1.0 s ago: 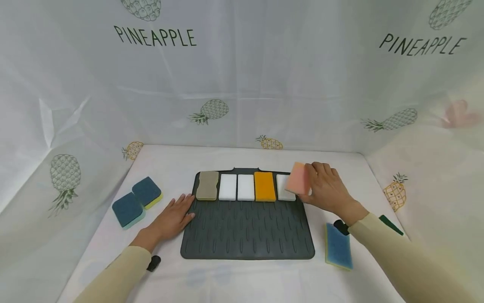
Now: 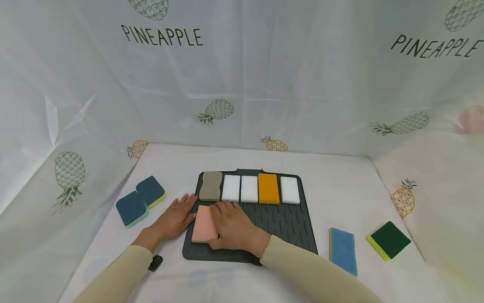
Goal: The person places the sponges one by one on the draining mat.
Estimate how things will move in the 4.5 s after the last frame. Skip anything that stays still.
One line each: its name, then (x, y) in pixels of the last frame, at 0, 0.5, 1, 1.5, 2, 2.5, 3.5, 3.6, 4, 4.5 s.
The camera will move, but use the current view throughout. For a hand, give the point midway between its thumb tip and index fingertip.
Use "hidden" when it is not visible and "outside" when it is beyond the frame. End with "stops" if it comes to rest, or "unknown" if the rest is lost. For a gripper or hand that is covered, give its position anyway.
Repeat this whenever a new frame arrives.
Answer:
light blue sponge: (343, 251) (343, 251) (343, 251) (343, 251) (343, 251) (343, 251) (345, 240) (341, 232) (312, 204) (284, 196)
right hand: (208, 227) (204, 231) (204, 232) (225, 224) (279, 224) (327, 247) (348, 246) (345, 237) (319, 208) (288, 199)

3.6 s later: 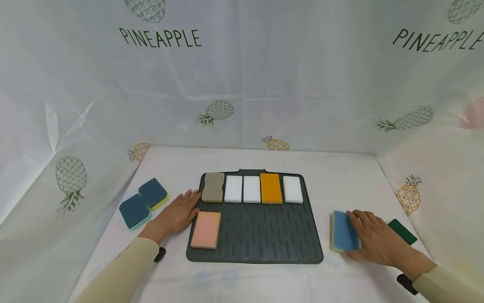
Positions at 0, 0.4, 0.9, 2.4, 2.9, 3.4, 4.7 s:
light blue sponge: (346, 231) (315, 204) (286, 196) (251, 209) (235, 225) stops
right hand: (350, 236) (322, 207) (291, 199) (252, 212) (235, 227) (233, 230) (316, 204)

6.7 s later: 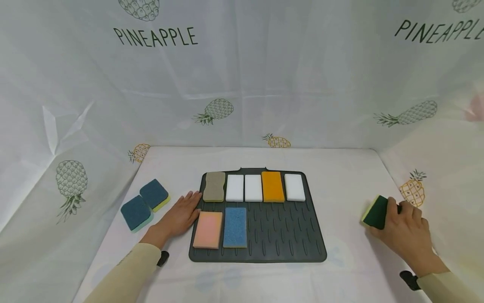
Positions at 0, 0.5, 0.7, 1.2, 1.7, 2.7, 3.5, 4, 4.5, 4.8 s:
green and yellow sponge: (380, 214) (346, 189) (334, 186) (313, 187) (294, 197) (268, 225) (260, 228) stops
right hand: (387, 220) (356, 192) (342, 188) (318, 191) (298, 199) (268, 228) (259, 231) (277, 216) (314, 206) (309, 212)

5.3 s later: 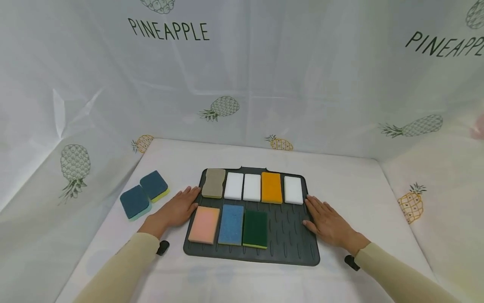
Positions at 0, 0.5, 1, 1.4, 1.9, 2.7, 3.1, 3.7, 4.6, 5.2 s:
dark blue and yellow sponge: (154, 186) (154, 186) (158, 185) (160, 184) (160, 185) (204, 177) (242, 193) (283, 220) (288, 230) (281, 227)

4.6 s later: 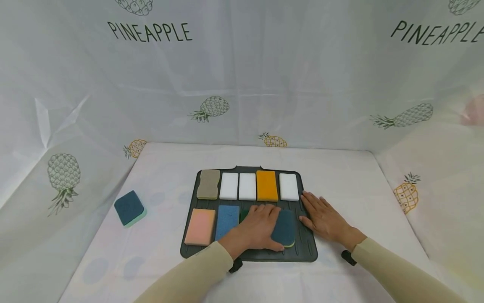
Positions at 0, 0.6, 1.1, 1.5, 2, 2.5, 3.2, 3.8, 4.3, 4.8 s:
dark blue and yellow sponge: (283, 228) (275, 225) stops
left hand: (284, 231) (277, 228) (275, 228) (276, 230) (276, 222) (220, 194) (126, 203) (121, 206) (122, 209) (132, 210)

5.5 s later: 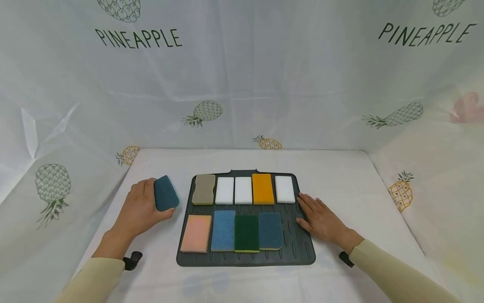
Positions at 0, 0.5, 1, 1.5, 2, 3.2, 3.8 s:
dark blue and mint sponge: (165, 194) (189, 188) (224, 192) (258, 202) (300, 220) (301, 231) (300, 232)
left hand: (160, 198) (186, 193) (224, 195) (259, 204) (301, 222) (301, 234) (302, 233)

